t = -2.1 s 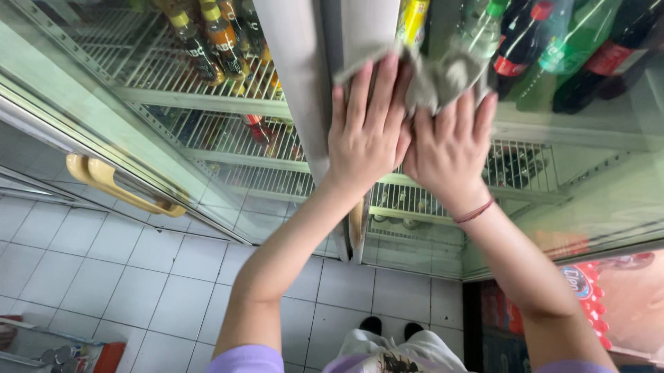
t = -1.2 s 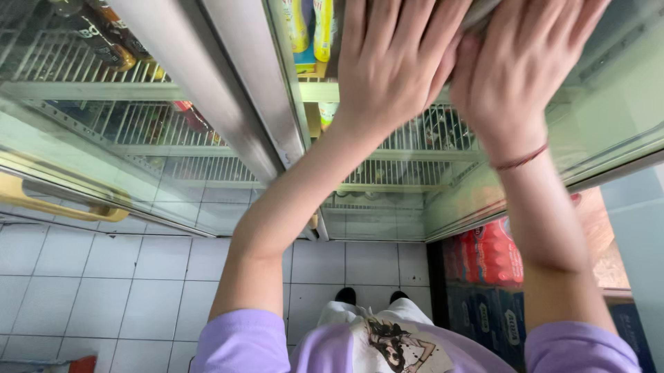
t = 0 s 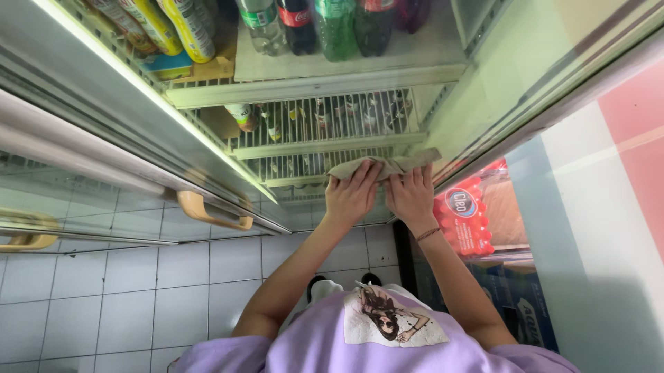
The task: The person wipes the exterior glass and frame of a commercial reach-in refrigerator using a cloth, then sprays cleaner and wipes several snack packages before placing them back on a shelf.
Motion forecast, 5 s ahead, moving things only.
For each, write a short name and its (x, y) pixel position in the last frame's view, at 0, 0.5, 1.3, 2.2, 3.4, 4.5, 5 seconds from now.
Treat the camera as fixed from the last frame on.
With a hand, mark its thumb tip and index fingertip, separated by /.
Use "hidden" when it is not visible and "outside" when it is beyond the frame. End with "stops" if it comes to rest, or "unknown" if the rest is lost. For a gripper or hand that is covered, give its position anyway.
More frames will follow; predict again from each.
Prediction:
plain grey-beige cloth: (386, 166) (545, 43) (606, 64) (370, 195) (317, 178) (257, 189) (299, 210)
left hand: (377, 177)/(380, 159) (515, 62)/(537, 21) (540, 94)/(588, 53) (356, 205)/(358, 196) (314, 194)/(310, 186) (260, 192)/(247, 188) (301, 216)/(293, 207)

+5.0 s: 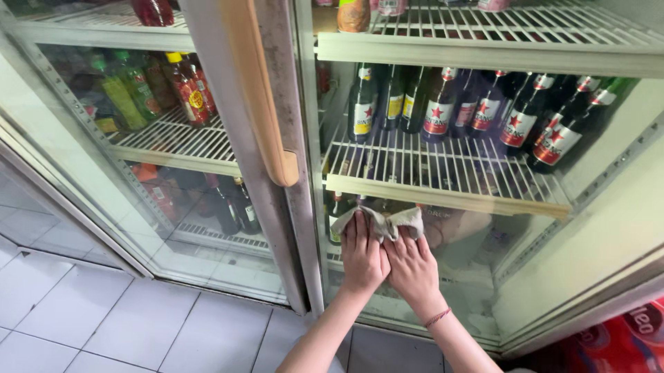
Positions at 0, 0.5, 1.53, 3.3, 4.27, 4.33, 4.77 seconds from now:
plain grey-beige cloth: (382, 223) (567, 42) outside hidden (411, 234) (397, 250) (357, 289)
right hand: (387, 252)/(387, 229) (530, 103)/(582, 42) (603, 199)/(646, 169) (515, 263)/(555, 247) (396, 261)/(411, 243) (389, 273)/(397, 258) (361, 313)/(359, 297)

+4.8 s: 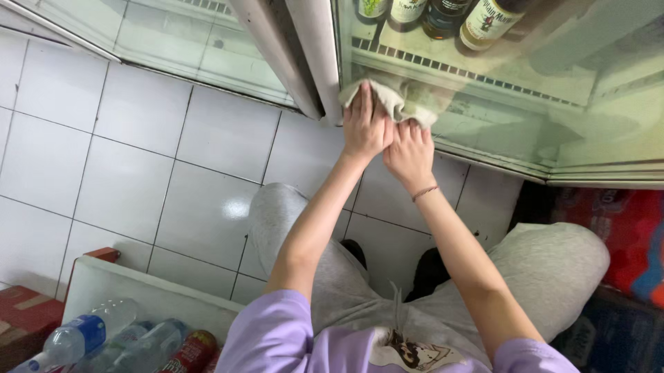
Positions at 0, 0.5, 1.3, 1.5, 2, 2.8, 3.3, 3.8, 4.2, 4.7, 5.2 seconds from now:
plain grey-beige cloth: (391, 102) (415, 52) (558, 77) (514, 125) (565, 146) (566, 173) outside (570, 196) (583, 159) hidden hidden
left hand: (392, 113)/(383, 89) (380, 62)/(367, 35) (530, 100)/(529, 65) (480, 127)/(477, 109) (540, 150)/(538, 128) (526, 179)/(541, 163) (629, 187)/outside (542, 200)/(569, 191) (533, 171)/(556, 137) unknown
right hand: (391, 136)/(392, 113) (388, 91)/(393, 57) (529, 101)/(597, 83) (499, 134)/(525, 128) (554, 166)/(600, 163) (565, 173)/(579, 161) outside (549, 196)/(544, 175) (544, 173)/(574, 141) unknown

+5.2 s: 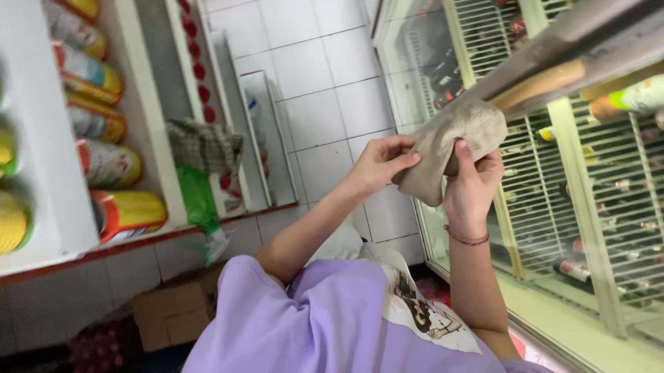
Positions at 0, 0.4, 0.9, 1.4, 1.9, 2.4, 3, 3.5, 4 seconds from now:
plain grey-beige cloth: (451, 145) (327, 116) (263, 98) (235, 91) (214, 99) (211, 127) (201, 124) stops
checkered cloth: (205, 147) (205, 147) (205, 147) (211, 130) (264, 165) (254, 175) (234, 146) (298, 63) (506, 77)
left hand: (416, 154)/(424, 145) (298, 136)/(315, 131) (236, 160)/(236, 166) (225, 144)/(222, 143) (276, 189)/(274, 188) (272, 196)/(252, 185) (248, 175)/(248, 160) (285, 120)/(261, 80) (487, 157)/(468, 70)
right hand: (463, 142)/(468, 125) (346, 93)/(342, 79) (268, 78)/(261, 72) (236, 73)/(230, 74) (225, 85)/(216, 84) (214, 128)/(223, 130) (237, 85)/(231, 119) (329, 99)/(340, 67) (515, 119)/(492, 100)

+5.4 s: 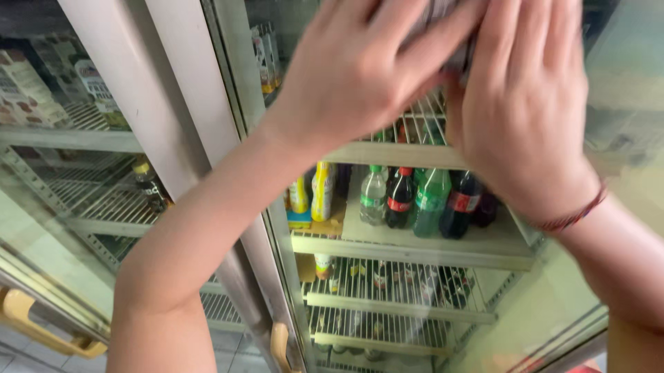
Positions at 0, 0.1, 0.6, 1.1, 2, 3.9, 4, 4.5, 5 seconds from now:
checkered cloth: (446, 31) (436, 0) outside outside outside hidden outside outside hidden

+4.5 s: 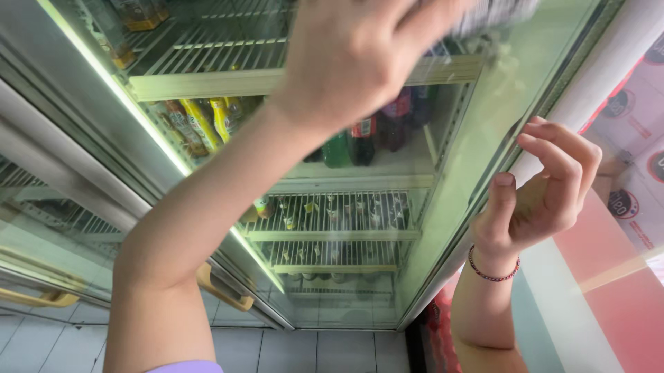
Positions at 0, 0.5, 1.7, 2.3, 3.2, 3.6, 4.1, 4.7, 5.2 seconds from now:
checkered cloth: (488, 15) hidden (163, 155) (303, 217) (347, 271) (371, 273) (430, 280) (347, 283) (319, 309)
left hand: (426, 90)/(455, 62) (244, 65)/(278, 49) (179, 185)/(180, 181) (284, 230)/(304, 231) (339, 281)/(346, 280) (364, 277)/(374, 284) (417, 285)/(431, 286) (346, 295)/(353, 297) (316, 312)/(323, 315)
right hand: (502, 167)/(526, 140) (388, 185)/(400, 164) (278, 232)/(284, 219) (353, 274)/(355, 265) (375, 321)/(382, 314) (402, 325)/(410, 318) (419, 320)/(426, 315) (382, 318)/(386, 313) (339, 322)/(340, 317)

